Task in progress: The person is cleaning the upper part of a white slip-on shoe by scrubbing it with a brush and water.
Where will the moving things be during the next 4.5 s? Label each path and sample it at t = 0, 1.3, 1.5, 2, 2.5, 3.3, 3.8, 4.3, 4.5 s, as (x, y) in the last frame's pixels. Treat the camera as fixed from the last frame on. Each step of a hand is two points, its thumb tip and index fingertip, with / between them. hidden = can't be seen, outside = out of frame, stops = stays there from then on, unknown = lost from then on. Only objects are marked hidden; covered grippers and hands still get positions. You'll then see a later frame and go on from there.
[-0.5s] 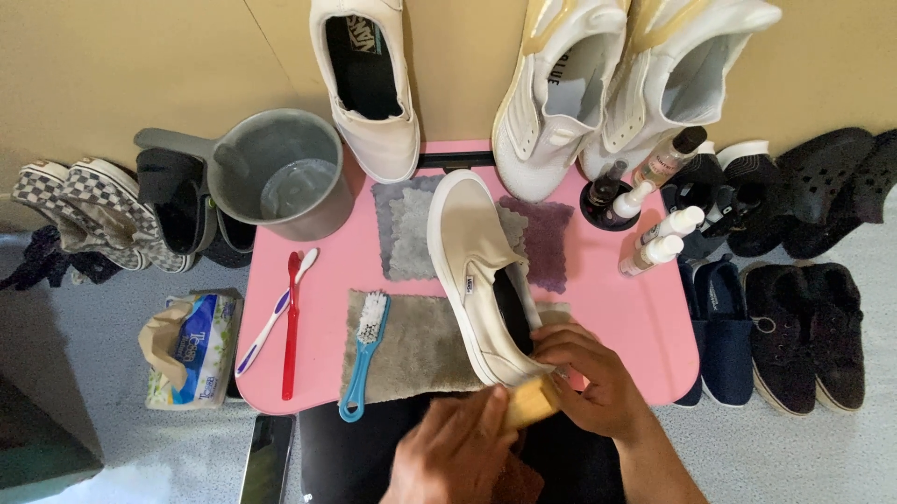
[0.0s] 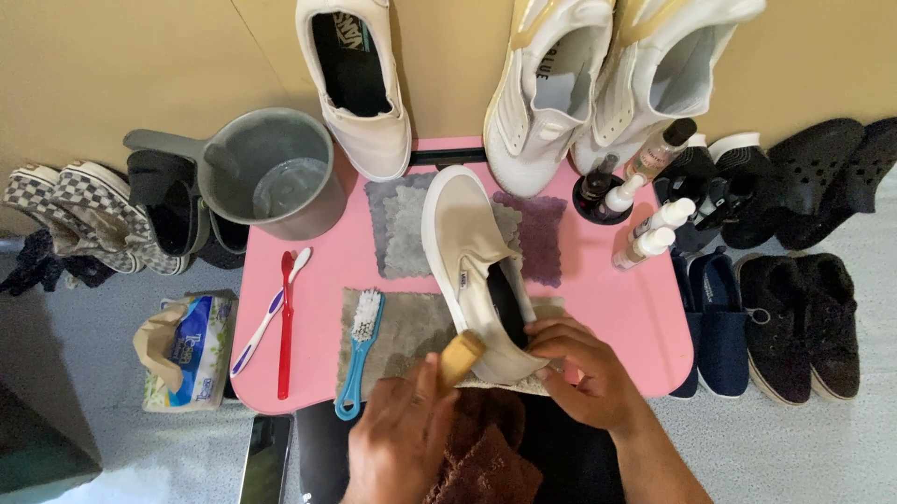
wooden scrub brush: (457, 360) (315, 333) (317, 339) stops
brown towel: (484, 455) (484, 455) (484, 455) (484, 455) (429, 459) (361, 302) (376, 340) (368, 333) (384, 354)
left hand: (454, 397)/(431, 354) (311, 347)/(293, 326) (317, 349)/(300, 331) (360, 407)/(343, 367) (469, 430)/(455, 454) (473, 346)/(469, 316) (505, 410)/(492, 387) (494, 378)/(485, 350) (505, 408)/(498, 402)
right hand: (538, 368)/(530, 357) (504, 451)/(472, 439) (460, 491)/(428, 488) unknown

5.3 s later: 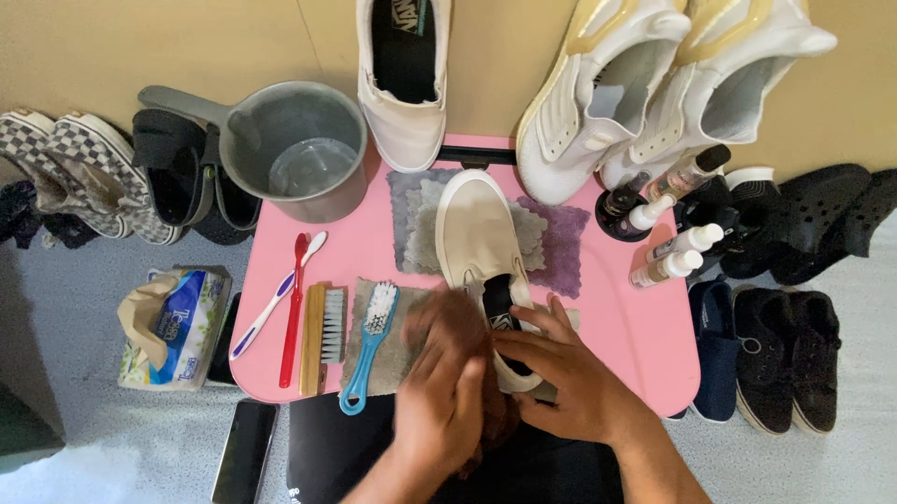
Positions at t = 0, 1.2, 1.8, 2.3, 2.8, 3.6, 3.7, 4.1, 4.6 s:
cream-white Vans slip-on shoe: (486, 274) (484, 274) (484, 274) (485, 275) (487, 278) (478, 286) (473, 301) (466, 317) (491, 319)
brown towel: (451, 343) (451, 355) (449, 324) (473, 364) (475, 463) outside stops
left hand: (473, 364)/(473, 334) (502, 404)/(490, 374) (493, 360)/(475, 320) (522, 423)/(509, 395) (482, 501)/(477, 469) (418, 449)/(436, 390) (402, 430)/(434, 380) (378, 404)/(412, 394) (384, 351)/(425, 355)
right hand: (514, 392)/(491, 342) (503, 395)/(488, 342) (507, 393)/(488, 342) (504, 407)/(486, 343) (523, 402)/(515, 369) (486, 437)/(488, 419) (465, 450)/(476, 445) (431, 488)/(439, 461) (451, 434)/(444, 410)

